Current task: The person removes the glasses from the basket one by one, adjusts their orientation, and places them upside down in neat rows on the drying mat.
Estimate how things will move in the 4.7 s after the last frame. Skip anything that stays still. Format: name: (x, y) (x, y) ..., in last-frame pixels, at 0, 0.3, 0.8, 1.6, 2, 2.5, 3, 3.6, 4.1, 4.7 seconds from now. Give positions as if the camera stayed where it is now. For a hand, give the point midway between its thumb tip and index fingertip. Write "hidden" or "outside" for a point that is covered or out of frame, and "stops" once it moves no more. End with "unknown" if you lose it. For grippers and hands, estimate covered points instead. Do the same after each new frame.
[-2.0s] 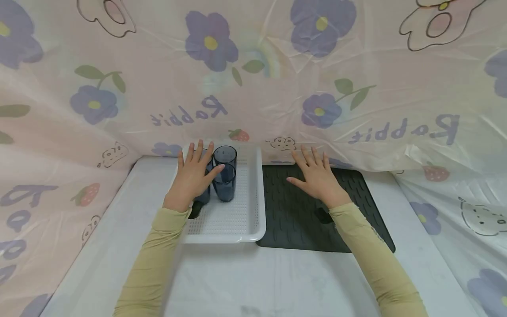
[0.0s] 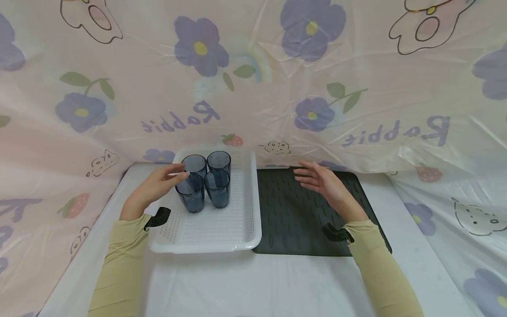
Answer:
blue translucent glass: (191, 193) (191, 193) (191, 193) (190, 193) (184, 194) (179, 191) (180, 180) (191, 175) (208, 173) (221, 173)
left hand: (187, 169) (188, 174) (193, 184) (191, 185) (186, 186) (180, 183) (179, 175) (189, 168) (204, 166) (215, 167)
right hand: (308, 162) (309, 166) (308, 168) (300, 171) (294, 171) (288, 168) (285, 169) stops

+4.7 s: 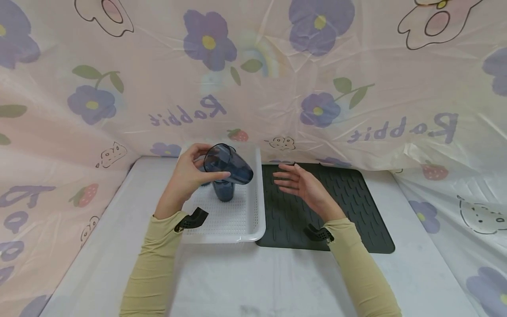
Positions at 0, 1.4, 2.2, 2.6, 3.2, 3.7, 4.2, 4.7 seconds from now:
blue translucent glass: (229, 165) (255, 167) (259, 167) (260, 166) (263, 165) (265, 166) (268, 169) (271, 170)
left hand: (222, 161) (248, 162) (252, 163) (253, 161) (251, 160) (251, 163) (251, 169) (252, 171)

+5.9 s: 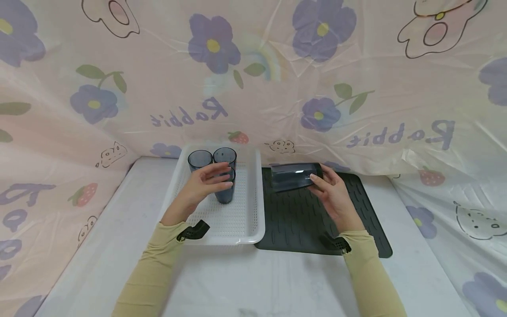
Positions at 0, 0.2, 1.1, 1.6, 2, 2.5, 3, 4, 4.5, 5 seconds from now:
blue translucent glass: (296, 176) (300, 178) (325, 179) (335, 182) (341, 184) (349, 187) (357, 191) (363, 195) stops
left hand: (230, 175) (226, 174) (214, 174) stops
right hand: (317, 170) (322, 171) (347, 173) (357, 175) (361, 177) (368, 179) (375, 182) stops

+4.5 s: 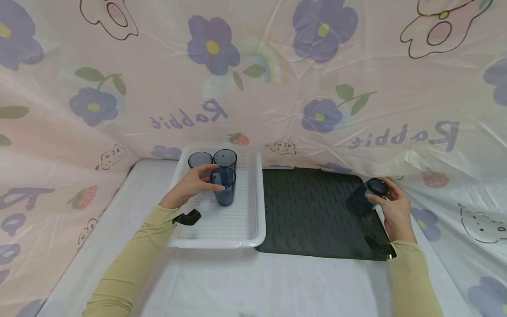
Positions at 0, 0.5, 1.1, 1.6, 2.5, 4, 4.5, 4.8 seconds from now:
blue translucent glass: (223, 187) (223, 187) (223, 187) (223, 187) (223, 190) (214, 193) (212, 190) (212, 187)

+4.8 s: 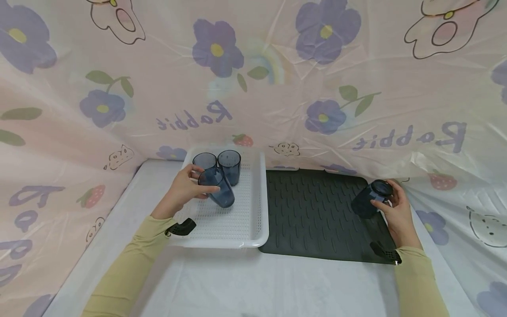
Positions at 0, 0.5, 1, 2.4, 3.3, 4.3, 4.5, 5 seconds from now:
blue translucent glass: (216, 188) (217, 181) (221, 173) (238, 172) (241, 169) (255, 172) (258, 174) (261, 176)
left hand: (212, 180) (209, 175) (210, 170) (221, 170) (226, 166) (237, 169) (240, 170) (243, 173)
right hand: (384, 190) (385, 190) (386, 189) (391, 184) (385, 175) (352, 177) (344, 177) (329, 178)

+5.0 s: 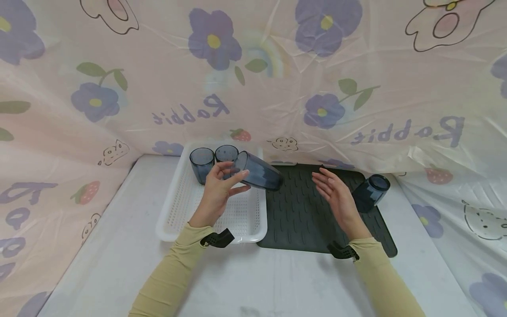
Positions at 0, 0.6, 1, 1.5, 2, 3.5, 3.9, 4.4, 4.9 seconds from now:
blue translucent glass: (260, 172) (267, 174) (271, 175) (275, 177) (277, 178) (293, 177) (301, 177) (313, 176) (325, 177)
left hand: (241, 169) (251, 170) (254, 171) (259, 172) (261, 172) (268, 179) (262, 175) (251, 171) (235, 167)
right hand: (328, 173) (312, 175) (304, 177) (298, 179) (295, 180) (316, 170) (325, 169) (338, 168) (350, 170)

